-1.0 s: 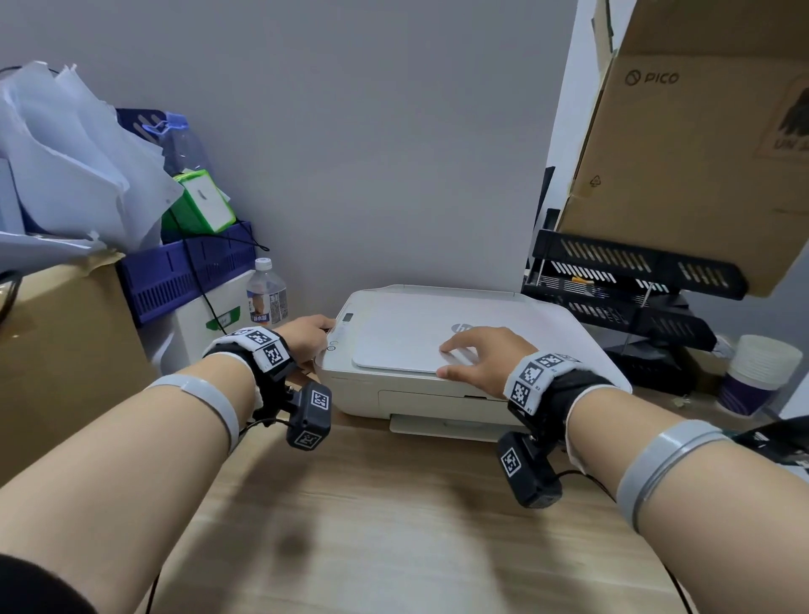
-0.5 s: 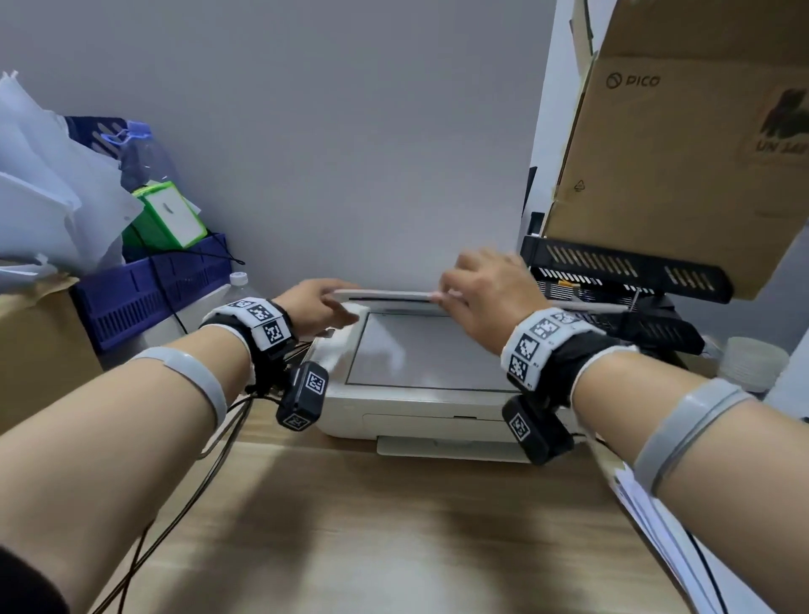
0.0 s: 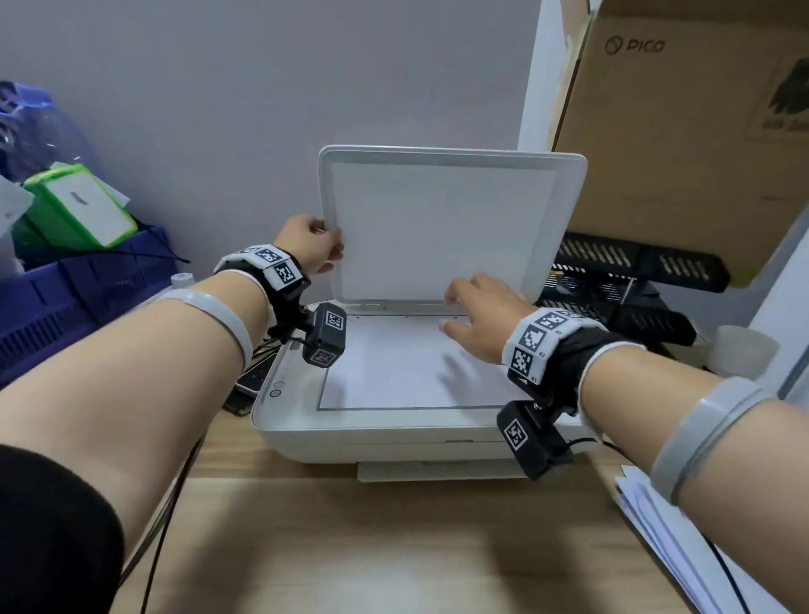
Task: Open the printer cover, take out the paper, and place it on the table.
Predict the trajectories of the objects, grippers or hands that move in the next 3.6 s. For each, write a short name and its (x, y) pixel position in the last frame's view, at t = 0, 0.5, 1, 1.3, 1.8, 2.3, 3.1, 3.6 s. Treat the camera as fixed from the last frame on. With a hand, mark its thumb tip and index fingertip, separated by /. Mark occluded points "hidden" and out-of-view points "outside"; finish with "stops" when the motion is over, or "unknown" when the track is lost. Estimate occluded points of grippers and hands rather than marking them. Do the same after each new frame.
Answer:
white printer cover: (445, 228) (435, 225) (439, 231) (439, 231) (439, 231) (439, 231) (454, 236) (438, 314)
printed sheet of paper: (423, 362) (420, 364) (448, 384) (703, 367) outside (735, 555) stops
left hand: (338, 229)/(340, 236) (347, 242)/(325, 218) (389, 248)/(394, 275) (575, 316)/(567, 307) (754, 461)/(734, 434) (486, 265)/(478, 248) (353, 208)/(340, 213) (354, 327)/(351, 315)
right hand: (442, 321)/(451, 301) (462, 387)/(476, 366) (557, 390)/(546, 402) outside outside (664, 376)/(675, 340) (510, 246)/(523, 180) (532, 321)/(531, 319)

